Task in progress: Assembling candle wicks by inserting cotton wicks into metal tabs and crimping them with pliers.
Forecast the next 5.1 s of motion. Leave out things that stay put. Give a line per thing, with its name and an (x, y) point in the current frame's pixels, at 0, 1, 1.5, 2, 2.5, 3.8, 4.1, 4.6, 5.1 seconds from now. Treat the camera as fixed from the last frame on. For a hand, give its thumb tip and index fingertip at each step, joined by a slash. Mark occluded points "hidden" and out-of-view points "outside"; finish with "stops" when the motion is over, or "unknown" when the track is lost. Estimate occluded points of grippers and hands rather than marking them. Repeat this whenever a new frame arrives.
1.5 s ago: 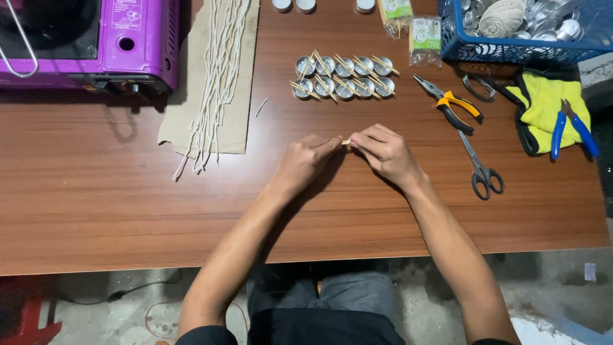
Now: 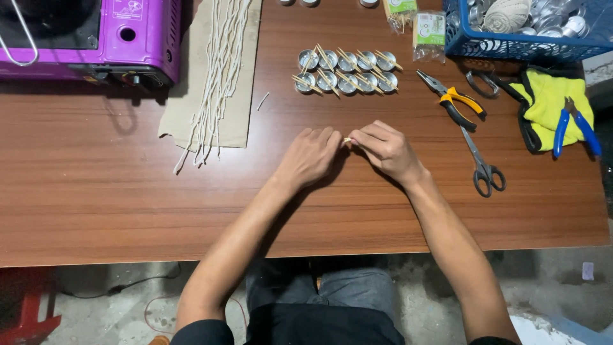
thin copper wire strand: hidden hidden hidden hidden hidden (476, 90) (383, 132) (366, 142) (357, 149)
right hand: (351, 139)/(347, 137) (351, 139)/(347, 136) (352, 141)/(348, 137) (349, 142)/(347, 137) (393, 115)/(391, 107) (489, 93)/(482, 85) (386, 131)/(379, 129) (369, 137)/(376, 131) (358, 146)/(355, 130)

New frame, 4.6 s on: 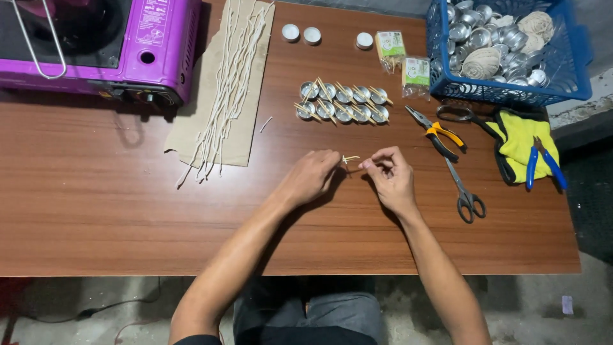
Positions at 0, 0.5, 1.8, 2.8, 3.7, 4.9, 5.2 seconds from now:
thin copper wire strand: (362, 166) (353, 171) (350, 169) hidden hidden hidden hidden
right hand: (365, 161)/(371, 156) (355, 169)/(352, 154) (349, 168)/(348, 162) (358, 170)/(351, 166) (352, 165)/(345, 158) (352, 165)/(348, 161) (351, 164)/(349, 162)

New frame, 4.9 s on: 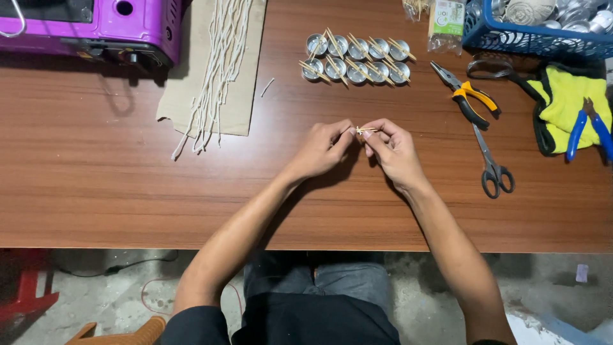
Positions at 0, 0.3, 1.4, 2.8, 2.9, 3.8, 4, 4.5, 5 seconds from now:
pair of toothpicks with wick: (359, 130) (359, 130) (356, 128) (357, 130) (357, 131) (352, 135) (352, 137) (353, 140) (357, 147)
left hand: (356, 133)/(346, 147) (356, 133)/(345, 145) (352, 130)/(343, 147) (352, 133)/(345, 150) (353, 133)/(344, 149) (345, 134)/(335, 150) (346, 135)/(334, 149) (347, 138)/(336, 153) (352, 145)/(332, 157)
right hand: (363, 133)/(359, 128) (363, 131)/(360, 129) (368, 136)/(369, 121) (358, 136)/(356, 130) (357, 136)/(355, 128) (353, 139)/(351, 132) (353, 140)/(351, 134) (356, 141)/(354, 138) (363, 146)/(360, 144)

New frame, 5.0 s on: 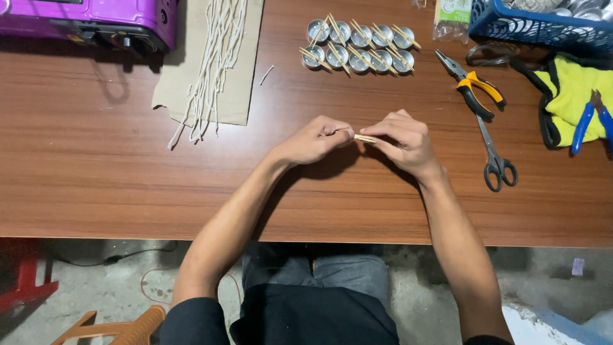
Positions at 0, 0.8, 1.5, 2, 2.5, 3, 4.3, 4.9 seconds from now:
pair of toothpicks with wick: (359, 137) (357, 144) (350, 118) (351, 122) (356, 132) (350, 125) (359, 141) (361, 144)
thin copper wire strand: hidden (372, 144) (406, 133) (375, 137) (378, 135) (411, 131) (428, 124) (435, 121)
left hand: (354, 135)/(333, 147) (354, 146)/(333, 157) (343, 120)/(335, 137) (346, 125)/(337, 138) (351, 135)/(345, 151) (344, 127)/(339, 142) (358, 143)/(343, 159) (357, 144)/(342, 157)

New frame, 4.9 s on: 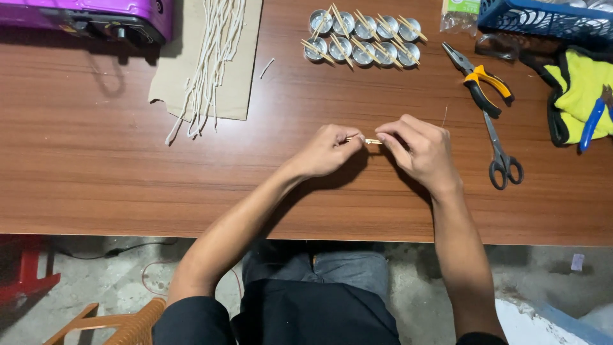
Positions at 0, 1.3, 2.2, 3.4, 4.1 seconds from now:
pair of toothpicks with wick: (367, 141) (359, 126) (360, 117) (365, 119) (364, 122)
blue-handled wire cutters: (601, 115) (601, 115) (601, 115) (435, 155) (401, 146)
thin copper wire strand: (444, 118) (419, 134) (413, 116) (424, 110) (426, 108)
left hand: (362, 141)/(346, 154) (353, 127)/(348, 143) (351, 118)/(349, 138) (358, 122)/(355, 139) (358, 124)/(355, 141)
right hand: (378, 131)/(376, 130) (362, 150)/(362, 148) (517, 163)/(521, 165) (429, 162)/(453, 174) (395, 151)/(420, 164)

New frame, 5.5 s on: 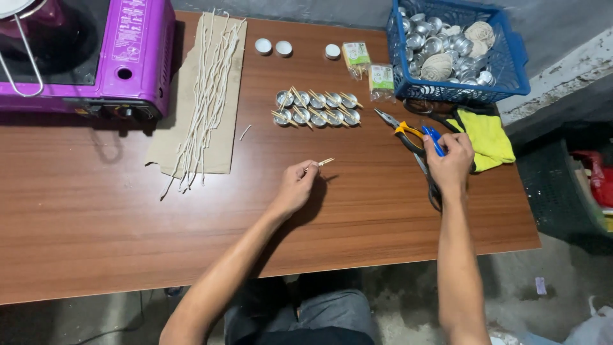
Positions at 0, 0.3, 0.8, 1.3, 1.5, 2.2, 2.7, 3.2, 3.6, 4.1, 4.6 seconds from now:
pair of toothpicks with wick: (321, 164) (321, 163) (323, 164) (327, 171) stops
blue-handled wire cutters: (433, 140) (464, 137) (477, 148) (466, 150) stops
left hand: (316, 166)/(316, 180) (316, 166)/(316, 181) (316, 164)/(313, 179) (321, 173)/(319, 186) stops
right hand: (428, 138)/(440, 150) (457, 141)/(465, 154) (472, 149)/(477, 161) (420, 160)/(417, 160) (351, 173)/(350, 167) (327, 176)/(327, 174) stops

